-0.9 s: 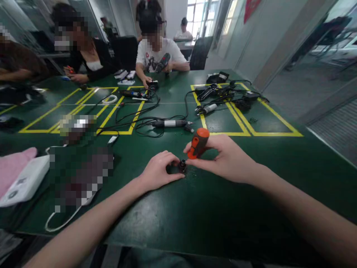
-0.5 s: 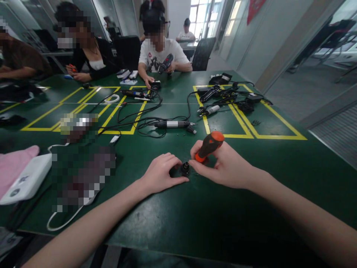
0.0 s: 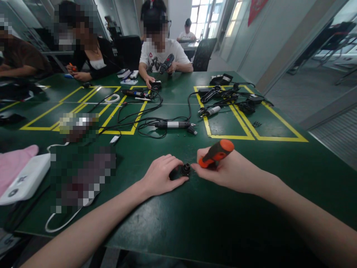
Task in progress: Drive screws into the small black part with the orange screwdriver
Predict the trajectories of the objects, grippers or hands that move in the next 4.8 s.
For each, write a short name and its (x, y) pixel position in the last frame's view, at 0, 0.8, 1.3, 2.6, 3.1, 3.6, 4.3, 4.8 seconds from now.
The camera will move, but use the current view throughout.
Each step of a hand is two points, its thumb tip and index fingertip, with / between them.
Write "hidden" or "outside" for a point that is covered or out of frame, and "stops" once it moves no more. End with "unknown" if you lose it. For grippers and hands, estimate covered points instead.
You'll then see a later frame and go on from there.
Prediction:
orange and black screwdriver: (215, 154) (217, 149) (216, 152) (215, 148) (206, 147) (203, 150) (193, 143) (187, 140)
left hand: (188, 178)/(183, 170) (189, 178)/(181, 173) (188, 177)/(181, 174) (189, 179)/(183, 172) (186, 177)/(186, 155) (206, 138)/(221, 129) (218, 146)/(204, 148) (198, 122)/(195, 136)
right hand: (194, 167)/(207, 172) (190, 161)/(210, 168) (189, 161)/(208, 166) (197, 162)/(197, 152) (192, 164)/(192, 149) (191, 168)/(187, 160) (187, 175)/(179, 168) (185, 175)/(174, 158)

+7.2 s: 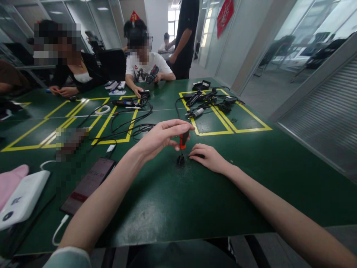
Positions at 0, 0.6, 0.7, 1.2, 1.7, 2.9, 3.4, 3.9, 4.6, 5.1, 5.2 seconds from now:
left hand: (191, 127)/(191, 132) (184, 127)/(186, 134) (187, 132)/(188, 135) (183, 120)/(184, 131) (182, 119)/(185, 135) (183, 130)/(184, 129) (182, 130)/(181, 131) (186, 131)/(185, 127) (186, 126)/(184, 129) (188, 128)/(187, 131) (183, 119)/(188, 132)
right hand: (189, 156)/(187, 160) (190, 159)/(187, 161) (190, 161)/(186, 163) (190, 161)/(184, 162) (190, 164)/(181, 156) (188, 169)/(178, 158) stops

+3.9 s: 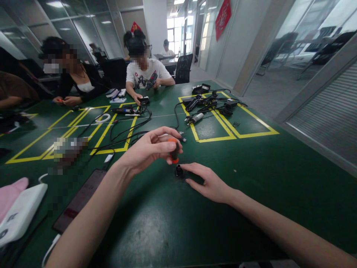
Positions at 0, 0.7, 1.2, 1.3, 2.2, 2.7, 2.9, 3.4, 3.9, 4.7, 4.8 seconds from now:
left hand: (179, 145)/(180, 138) (179, 139)/(178, 140) (181, 142)/(181, 143) (175, 132)/(182, 144) (182, 145)/(184, 137) (182, 146)/(183, 137) (176, 132)/(183, 143) (177, 137)/(184, 140) (179, 149)/(186, 143) stops

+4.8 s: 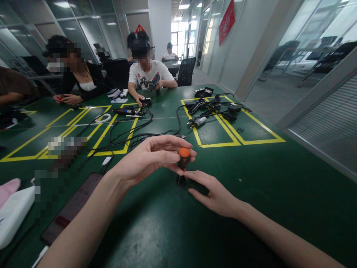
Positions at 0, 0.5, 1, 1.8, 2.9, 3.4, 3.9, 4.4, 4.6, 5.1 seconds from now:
orange and black screwdriver: (183, 161) (181, 160) (182, 163) (184, 158) (183, 157) (178, 150) (179, 156) (181, 153) (184, 155) (184, 155)
left hand: (185, 159)/(193, 147) (181, 161)/(195, 153) (190, 170)/(184, 153) (187, 161)/(191, 147) (189, 166)/(185, 147) (180, 151)/(195, 142) (186, 160)/(184, 145) (178, 150)/(195, 144) (186, 157)/(190, 146) (181, 149)/(194, 145)

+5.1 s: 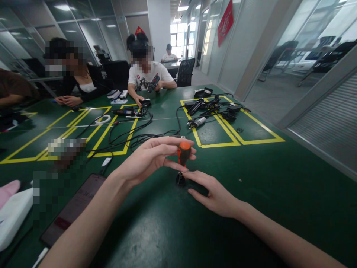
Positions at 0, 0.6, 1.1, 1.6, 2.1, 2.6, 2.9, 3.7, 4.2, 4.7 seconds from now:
left hand: (180, 150)/(193, 145) (188, 163)/(191, 145) (184, 158)/(188, 148) (189, 169)/(190, 150) (182, 156)/(192, 145) (187, 171)/(190, 150) (182, 158)/(191, 149) (181, 159)/(192, 146) (184, 159)/(191, 142) (178, 149)/(188, 144)

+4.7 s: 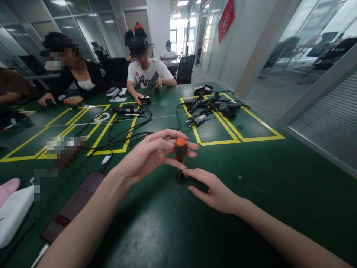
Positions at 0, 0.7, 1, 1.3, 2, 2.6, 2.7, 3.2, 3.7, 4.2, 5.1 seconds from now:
left hand: (177, 146)/(187, 141) (185, 155)/(187, 143) (182, 155)/(189, 143) (186, 162)/(191, 142) (185, 152)/(187, 144) (181, 145)/(187, 142) (182, 148)/(188, 140) (182, 150)/(192, 143) (180, 153)/(187, 141) (181, 150)/(188, 140) (186, 147)/(186, 144)

